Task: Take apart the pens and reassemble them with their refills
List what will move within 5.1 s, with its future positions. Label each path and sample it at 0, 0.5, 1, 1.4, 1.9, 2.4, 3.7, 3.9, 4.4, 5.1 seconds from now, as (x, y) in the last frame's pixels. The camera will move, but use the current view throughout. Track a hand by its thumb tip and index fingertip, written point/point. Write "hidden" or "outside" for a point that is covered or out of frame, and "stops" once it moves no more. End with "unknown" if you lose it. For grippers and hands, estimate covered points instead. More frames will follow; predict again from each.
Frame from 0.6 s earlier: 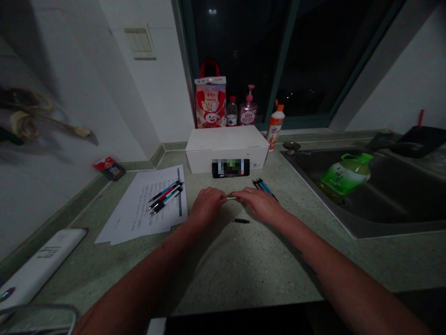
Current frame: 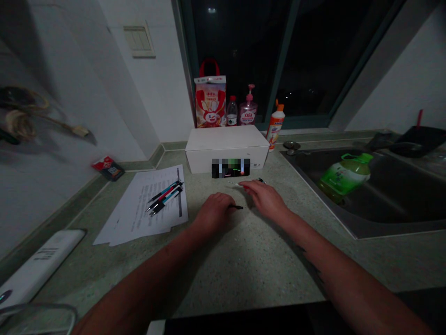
red pen barrel: (245, 187) (242, 188) (240, 196) (238, 199) (239, 195) (240, 196) (239, 198) (239, 189) (245, 189) (245, 190)
black pen grip section: (237, 207) (219, 189) (229, 197) (228, 199) (230, 195) (230, 196) (230, 197) (227, 192) (235, 199) (236, 199)
left hand: (234, 209)/(236, 207) (216, 191)/(220, 188) (226, 198)/(229, 197) (227, 201)/(229, 201) (225, 196)/(225, 194) (225, 195)/(225, 195) (226, 197)/(226, 197) (224, 194)/(224, 193) (234, 203)/(231, 202) (235, 205)/(232, 202)
right hand: (250, 190)/(238, 184) (249, 191)/(236, 188) (239, 198)/(235, 198) (238, 199)/(234, 201) (239, 197)/(234, 198) (239, 197)/(235, 198) (240, 198)/(235, 201) (244, 186)/(244, 185) (248, 180)/(246, 168) (245, 184)/(247, 165)

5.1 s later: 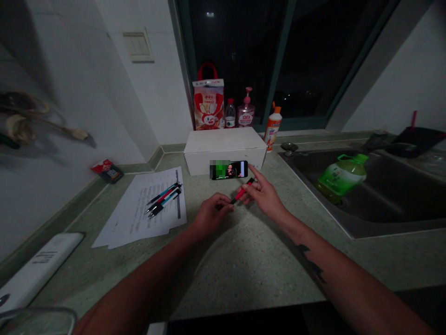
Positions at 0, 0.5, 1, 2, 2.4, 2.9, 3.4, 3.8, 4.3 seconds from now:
red pen barrel: (242, 192) (269, 179) (268, 189) stops
black pen grip section: (233, 201) hidden hidden (277, 199) stops
white pen barrel: hidden hidden (194, 186) (227, 205) (233, 191) (234, 198) stops
black pen grip section: hidden hidden hidden (221, 208) (220, 193) (224, 199) (227, 201) (227, 202) (223, 202)
left hand: (233, 206)/(230, 204) (226, 200)/(225, 196) (195, 188)/(195, 183) (229, 207)/(230, 202) (218, 195)/(220, 195) (222, 201)/(225, 199) (222, 198)/(222, 210) (223, 197)/(223, 209) (227, 204)/(231, 202)
right hand: (242, 186)/(245, 167) (266, 181)/(268, 178) (267, 187)/(268, 186) (231, 206)/(228, 204) (245, 189)/(242, 193) (239, 197)/(238, 201) (238, 202)/(235, 201) (238, 201)/(236, 201) (237, 199)/(234, 198)

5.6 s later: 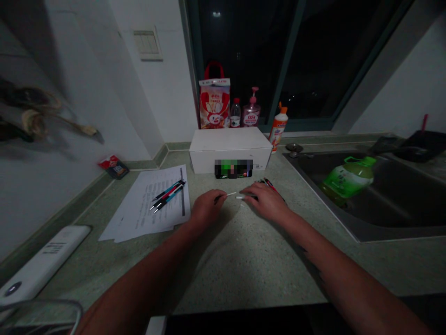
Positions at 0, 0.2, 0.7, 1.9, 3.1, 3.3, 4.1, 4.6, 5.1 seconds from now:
black pen grip section: (220, 197) (225, 202) (222, 198) (235, 197) (235, 196) (234, 196) (234, 210) (238, 198) (236, 196)
thin pen refill: (231, 194) (233, 200) (238, 198) (236, 209) stops
left hand: (225, 197)/(228, 198) (232, 203)/(235, 203) (228, 200)/(230, 200) (233, 200)/(235, 198) (228, 196)/(227, 198) (228, 196)/(227, 198) (223, 201)/(225, 203) (230, 201)/(230, 200) (231, 199)/(230, 198)
right hand: (245, 198)/(241, 193) (238, 202)/(237, 201) (250, 196)/(248, 198) (239, 200)/(239, 205) (240, 195)/(238, 202) (238, 198)/(236, 200) (238, 213)/(237, 212) (239, 201)/(238, 200) (239, 197)/(238, 202)

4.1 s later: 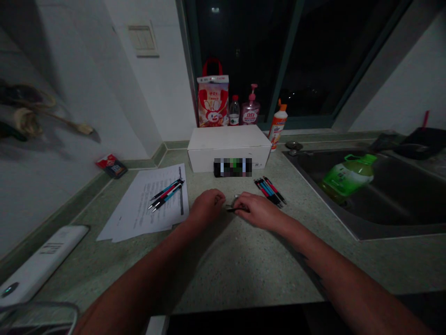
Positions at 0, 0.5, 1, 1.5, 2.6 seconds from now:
black pen grip section: (233, 209) (237, 197) (235, 195) (236, 196) (241, 219)
right hand: (237, 212)/(236, 211) (238, 200)/(237, 199) (238, 196)/(237, 201) (238, 199)/(237, 197) (246, 207)/(245, 210)

